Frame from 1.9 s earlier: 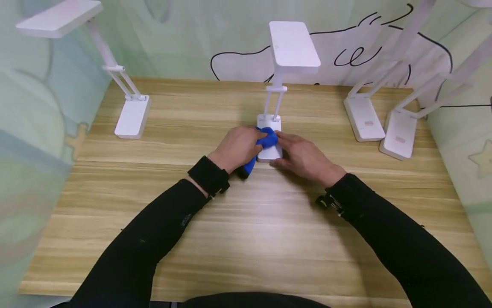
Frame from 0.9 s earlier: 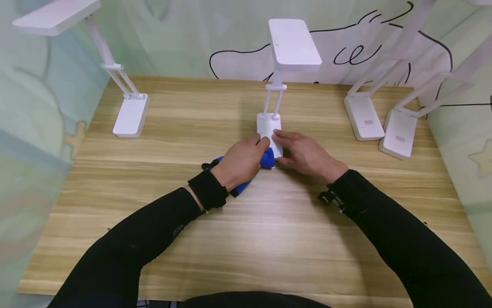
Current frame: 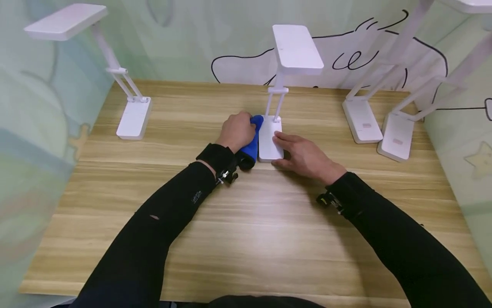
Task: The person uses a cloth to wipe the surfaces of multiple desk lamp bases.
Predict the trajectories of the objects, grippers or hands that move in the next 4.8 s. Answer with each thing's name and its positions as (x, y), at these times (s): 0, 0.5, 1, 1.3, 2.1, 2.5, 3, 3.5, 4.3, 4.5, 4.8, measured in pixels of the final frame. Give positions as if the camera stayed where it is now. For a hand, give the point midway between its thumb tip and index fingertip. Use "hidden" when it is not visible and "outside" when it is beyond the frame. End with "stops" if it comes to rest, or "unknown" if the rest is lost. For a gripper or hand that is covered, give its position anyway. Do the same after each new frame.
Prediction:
blue cleaning cloth: (252, 144) (251, 167) (253, 136) (253, 159) (243, 156) (240, 155) (257, 143) (273, 151) (294, 146) (293, 149) (288, 154)
small white desk lamp: (278, 88) (278, 88) (277, 90) (277, 89) (276, 88) (276, 88) (276, 88) (276, 88) (275, 88) (275, 88) (268, 86)
left hand: (259, 125) (261, 146) (259, 117) (259, 137) (256, 132) (249, 129) (256, 118) (270, 135) (278, 152) (276, 151) (269, 146)
right hand: (279, 151) (280, 151) (278, 153) (276, 151) (279, 149) (278, 149) (270, 142) (278, 140) (308, 138) (306, 140) (301, 145)

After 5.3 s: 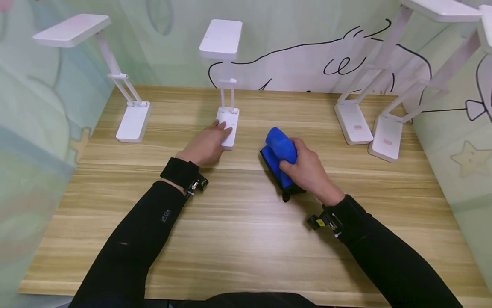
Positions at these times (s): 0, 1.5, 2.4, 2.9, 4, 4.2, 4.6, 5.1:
blue cleaning cloth: (279, 159) (276, 161) (269, 151) (253, 142) (223, 153) stops
small white desk lamp: (228, 80) (168, 73) stops
left hand: (234, 137) (187, 132) (254, 142) (260, 133) (222, 139) stops
right hand: (290, 151) (289, 153) (280, 144) (259, 151) (352, 135) (351, 136) (347, 138) (344, 135)

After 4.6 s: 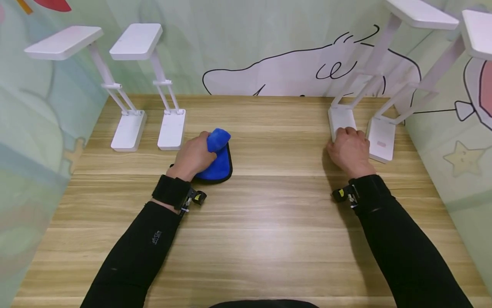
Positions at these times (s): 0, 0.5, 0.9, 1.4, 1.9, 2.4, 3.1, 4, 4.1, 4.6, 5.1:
blue cleaning cloth: (218, 159) (218, 159) (218, 160) (222, 167) (224, 172) (225, 169) (252, 158) (278, 159) (289, 149) (266, 151) (262, 143)
large white desk lamp: (370, 71) (370, 72) (356, 74) (318, 82) (287, 91) (269, 98) (265, 100) stops
left hand: (216, 143) (216, 145) (216, 147) (222, 156) (225, 161) (227, 158) (256, 148) (274, 159) (267, 163) (262, 171) (261, 172)
right hand: (341, 141) (339, 137) (327, 143) (298, 152) (275, 161) (263, 170) (264, 145) (282, 146) (293, 139) (267, 157) (264, 145)

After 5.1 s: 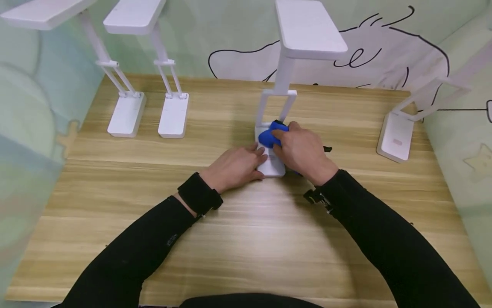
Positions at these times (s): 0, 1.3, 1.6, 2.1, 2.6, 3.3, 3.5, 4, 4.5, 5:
blue cleaning cloth: (272, 136) (281, 149) (281, 148) (277, 141) (279, 140) (282, 153) (284, 153) (285, 170) (278, 156) (279, 138)
left hand: (270, 168) (273, 166) (263, 136) stops
right hand: (274, 138) (282, 149) (282, 150) (279, 145) (281, 142) (283, 152) (283, 152) (285, 169) (279, 159) (281, 141)

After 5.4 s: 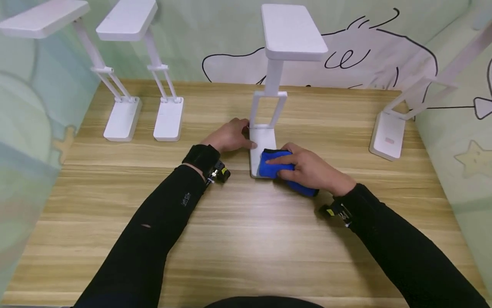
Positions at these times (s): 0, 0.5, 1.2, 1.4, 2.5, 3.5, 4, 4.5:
blue cleaning cloth: (278, 166) (280, 163) (283, 147) (286, 157) (276, 154) (257, 171) (254, 169) (275, 166)
right hand: (278, 166) (280, 158) (285, 134) (285, 143) (275, 148) (261, 173) (258, 171) (272, 165)

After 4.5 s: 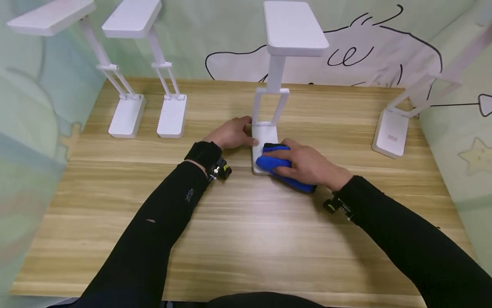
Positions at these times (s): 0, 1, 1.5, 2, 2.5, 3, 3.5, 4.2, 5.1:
blue cleaning cloth: (277, 163) (270, 139) (271, 160) (282, 160) (284, 146) (289, 176) (292, 202) (269, 160) (271, 159)
left hand: (262, 132) (261, 130) (261, 130) (261, 129) (261, 129) (260, 128) (260, 129) (265, 134) (291, 141)
right hand: (274, 162) (271, 139) (271, 158) (280, 152) (284, 132) (287, 160) (285, 183) (283, 142) (280, 156)

